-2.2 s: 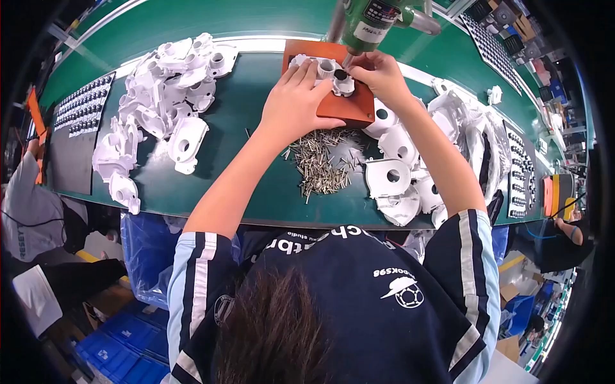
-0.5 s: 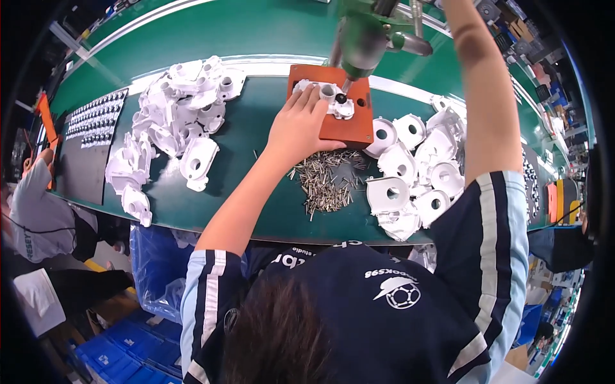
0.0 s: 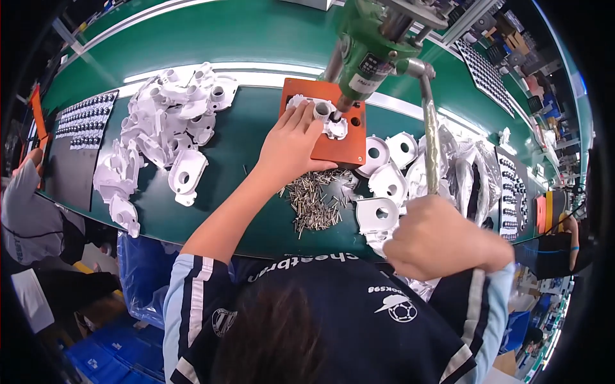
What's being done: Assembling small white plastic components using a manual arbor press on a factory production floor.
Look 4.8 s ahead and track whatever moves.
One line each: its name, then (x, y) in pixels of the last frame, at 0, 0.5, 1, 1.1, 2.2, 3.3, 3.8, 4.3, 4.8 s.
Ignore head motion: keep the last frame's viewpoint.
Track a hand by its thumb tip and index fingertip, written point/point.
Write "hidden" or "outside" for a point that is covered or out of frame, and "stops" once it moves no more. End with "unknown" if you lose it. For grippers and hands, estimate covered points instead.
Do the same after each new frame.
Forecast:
metal arbor press lever: (430, 134) (435, 57) (421, 51) stops
white plastic housing assembly: (322, 115) (331, 117) (295, 71) (300, 51) (397, 108) stops
white plastic housing with spout: (186, 175) (186, 175) (186, 175) (186, 175) (269, 207) (318, 146) (325, 118) (321, 121) (321, 123)
white plastic cover with hole: (403, 149) (403, 149) (403, 149) (399, 158) (298, 238) (333, 154) (340, 129) (331, 131) (331, 135)
left hand: (327, 163)/(313, 119) (318, 120)/(324, 97) (277, 43)/(277, 41) (287, 41)/(279, 37) (250, 181)/(254, 191) (298, 165)/(296, 156) (311, 127)/(310, 121) (307, 130)/(304, 126) (326, 158)/(310, 124)
right hand: (410, 261)/(433, 252) (467, 13)/(460, 14) (404, 161)/(411, 130) (406, 156)/(413, 134) (311, 218)/(317, 209) (475, 190)/(476, 181) (470, 202)/(471, 202) (481, 202)/(483, 201) (357, 120)/(358, 115)

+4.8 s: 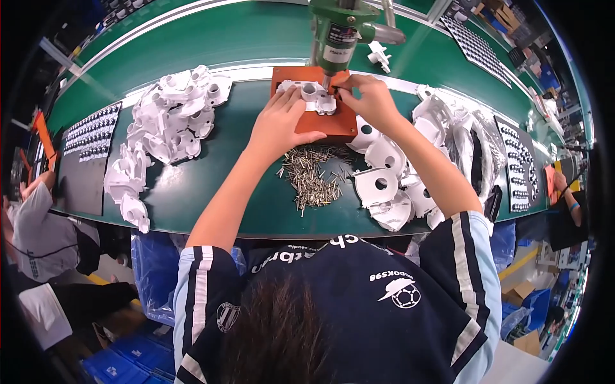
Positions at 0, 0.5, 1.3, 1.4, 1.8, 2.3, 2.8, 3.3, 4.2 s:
right hand: (343, 93)/(344, 89) (325, 110)/(326, 102) (335, 166)/(336, 160) (342, 152)/(342, 145) (331, 86)/(330, 82) (326, 87)/(330, 87) (327, 92)/(328, 88) (340, 106)/(331, 86) unknown

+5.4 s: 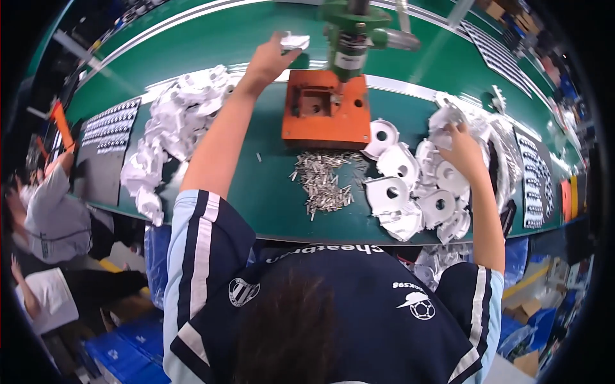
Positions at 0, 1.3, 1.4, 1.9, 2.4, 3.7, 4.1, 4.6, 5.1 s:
white plastic housing with spout: (291, 42) (407, 62) stops
white plastic cover with hole: (299, 41) hidden hidden hidden (409, 60) stops
white plastic housing with spout: hidden (277, 146) (295, 145) (289, 154) (284, 155) (324, 98) stops
white plastic cover with hole: (445, 126) (389, 131) (339, 155) (311, 169) (303, 161) (335, 105) (338, 108) (336, 108) (332, 108)
left hand: (295, 50)/(279, 35) (238, 155)/(228, 130) (292, 151)/(283, 125) (283, 159)/(295, 144) (283, 161)/(281, 143) (314, 116)/(313, 108) (333, 145)/(321, 108) stops
right hand: (442, 151)/(448, 126) (414, 141)/(430, 130) (337, 176)/(353, 139) (321, 205)/(331, 148) (312, 199)/(309, 165) (492, 166)/(494, 165) (502, 161)/(504, 153) (342, 100)/(342, 94) (344, 113)/(342, 101)

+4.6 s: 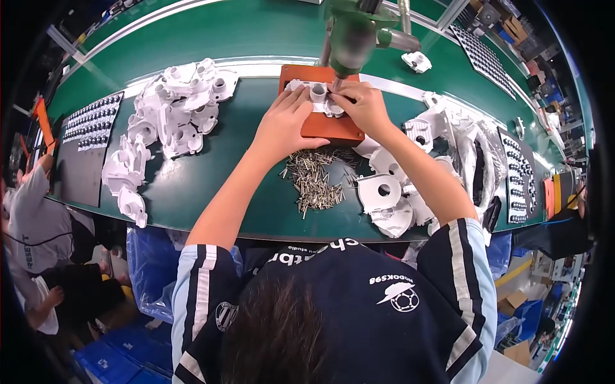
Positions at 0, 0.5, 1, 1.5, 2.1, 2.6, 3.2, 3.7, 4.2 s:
metal arbor press lever: (405, 15) (405, 15) (405, 15) (405, 15) (405, 15) (405, 15) (383, 6) (550, 63) (460, 35)
white plastic housing with spout: (317, 96) (317, 94) (317, 96) (317, 95) (318, 96) (318, 97) (300, 99) (395, 90) (329, 100)
white plastic cover with hole: (329, 105) (325, 104) (328, 105) (328, 105) (330, 105) (324, 106) (313, 107) (405, 103) (339, 106)
left hand: (322, 139)/(309, 105) (322, 137)/(309, 102) (324, 138)/(311, 99) (322, 137)/(310, 99) (324, 138)/(310, 104) (324, 139)/(310, 103) (309, 141)/(293, 104) (388, 135)/(381, 97) (330, 110)/(321, 83)
right hand: (334, 97)/(334, 90) (336, 110)/(335, 97) (337, 162)/(334, 154) (336, 152)/(336, 148) (337, 92)/(339, 89) (335, 108)/(334, 89) (392, 8)/(386, 10) unknown

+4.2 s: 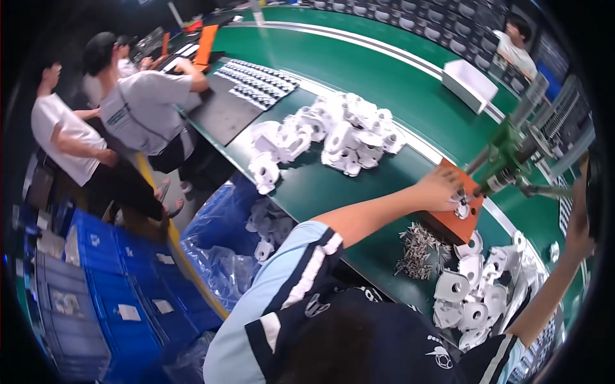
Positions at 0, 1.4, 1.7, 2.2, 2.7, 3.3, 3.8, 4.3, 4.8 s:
white plastic housing with spout: (458, 200) (452, 176) (454, 177) (455, 177) (455, 176) (455, 174) (456, 174) (453, 148) (462, 133)
white plastic cover with hole: (462, 208) (448, 186) (450, 186) (451, 186) (451, 185) (451, 184) (450, 184) (455, 153) (466, 133)
left hand: (455, 207)/(460, 184) (451, 194)/(453, 166) (452, 193)/(453, 165) (453, 193)/(453, 167) (454, 192)/(454, 169) (454, 191)/(453, 168) (454, 192)/(454, 169) (453, 166)/(445, 148) (450, 146)/(444, 120)
right hand: (589, 214)/(589, 211) (502, 257)/(510, 247) (508, 252)/(512, 248) (502, 261)/(508, 255) (500, 262)/(507, 256) (498, 264)/(507, 253) (497, 265)/(506, 253) (500, 266)/(508, 261) (499, 266)/(507, 262)

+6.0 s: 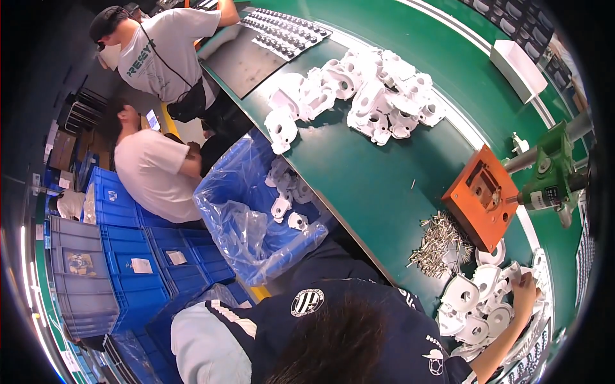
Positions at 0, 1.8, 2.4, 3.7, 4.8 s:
white plastic cover with hole: (513, 275) (520, 285) (536, 282) (504, 273) (470, 230)
left hand: (277, 309)/(276, 312) (298, 251)/(298, 254) (367, 124)/(354, 109) (347, 111)/(345, 111) (421, 242)/(428, 211)
right hand: (517, 282)/(522, 281) (523, 280)/(531, 278) (542, 285)/(547, 279) (509, 278)/(523, 261) (465, 242)/(474, 216)

